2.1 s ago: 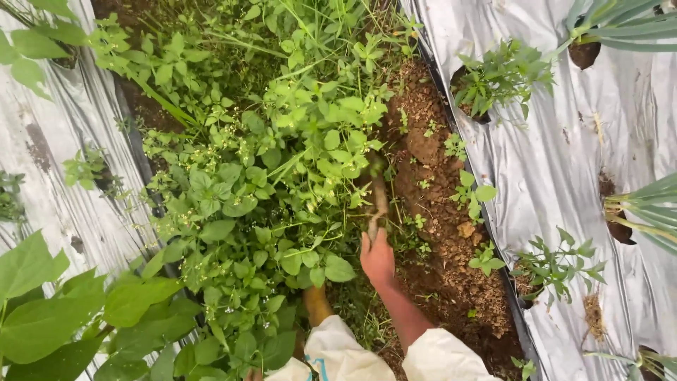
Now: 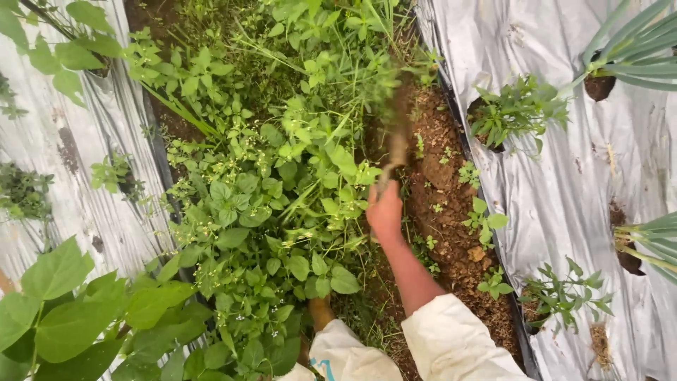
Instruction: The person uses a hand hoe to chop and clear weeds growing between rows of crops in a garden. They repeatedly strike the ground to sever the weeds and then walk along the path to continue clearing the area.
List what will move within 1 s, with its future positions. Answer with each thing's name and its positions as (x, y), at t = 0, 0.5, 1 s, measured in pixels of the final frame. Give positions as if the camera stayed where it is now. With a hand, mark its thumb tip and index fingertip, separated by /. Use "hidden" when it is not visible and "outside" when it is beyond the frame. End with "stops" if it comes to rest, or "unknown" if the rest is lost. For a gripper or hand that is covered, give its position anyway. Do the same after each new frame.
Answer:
hand hoe with curved metal blade: (394, 159) (400, 135) (372, 160)
right hand: (370, 187)/(379, 187) (377, 182)/(383, 182) (362, 190)/(365, 187)

